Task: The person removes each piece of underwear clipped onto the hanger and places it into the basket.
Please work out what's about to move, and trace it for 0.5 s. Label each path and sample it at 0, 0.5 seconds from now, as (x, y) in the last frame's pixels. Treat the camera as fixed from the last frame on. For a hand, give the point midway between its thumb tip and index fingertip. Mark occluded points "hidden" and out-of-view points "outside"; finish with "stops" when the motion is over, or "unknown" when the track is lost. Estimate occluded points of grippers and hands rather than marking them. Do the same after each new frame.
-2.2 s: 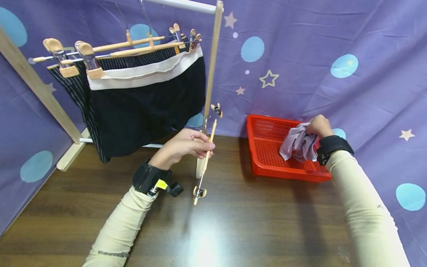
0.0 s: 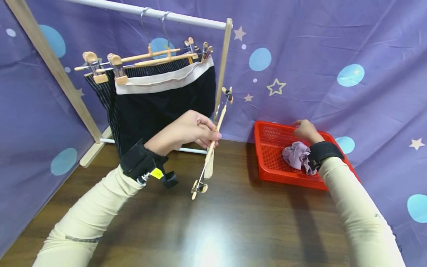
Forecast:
wooden clip hanger: (215, 136) (218, 114)
left hand: (215, 136) (216, 117)
right hand: (289, 130) (246, 116)

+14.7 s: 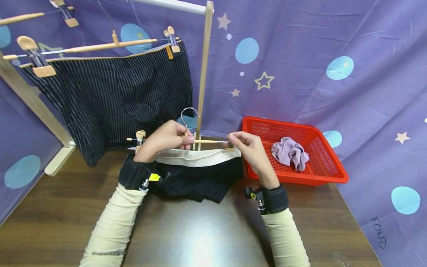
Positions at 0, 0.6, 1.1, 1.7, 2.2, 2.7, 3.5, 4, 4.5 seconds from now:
black underwear with white waistband: (197, 174) (198, 175) (198, 174) (197, 174) (200, 173) (201, 174) (201, 176) (202, 187) (202, 187)

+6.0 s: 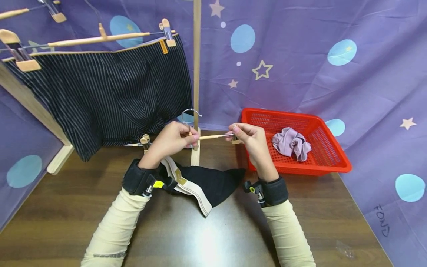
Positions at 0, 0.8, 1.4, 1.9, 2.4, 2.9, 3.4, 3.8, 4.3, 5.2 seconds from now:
wooden clip hanger: (193, 139) (195, 146) (204, 164) (210, 166) (212, 164) (207, 164) (206, 160) (204, 160) stops
left hand: (193, 139) (196, 148) (204, 166) (209, 169) (213, 164) (208, 160) (206, 159) stops
right hand: (226, 127) (229, 128) (230, 127) (232, 124) (235, 123) (221, 147) (195, 192) (182, 202) (183, 205) (180, 209)

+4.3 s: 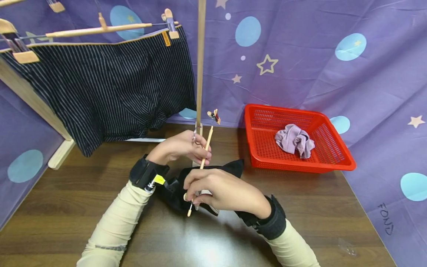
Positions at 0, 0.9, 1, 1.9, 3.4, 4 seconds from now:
wooden clip hanger: (205, 156) (205, 157) (205, 156) (202, 152) (199, 149) (199, 147)
left hand: (205, 156) (206, 157) (206, 157) (204, 152) (201, 149) (202, 146)
right hand: (185, 203) (183, 206) (181, 206) (178, 203) (173, 201) (174, 198)

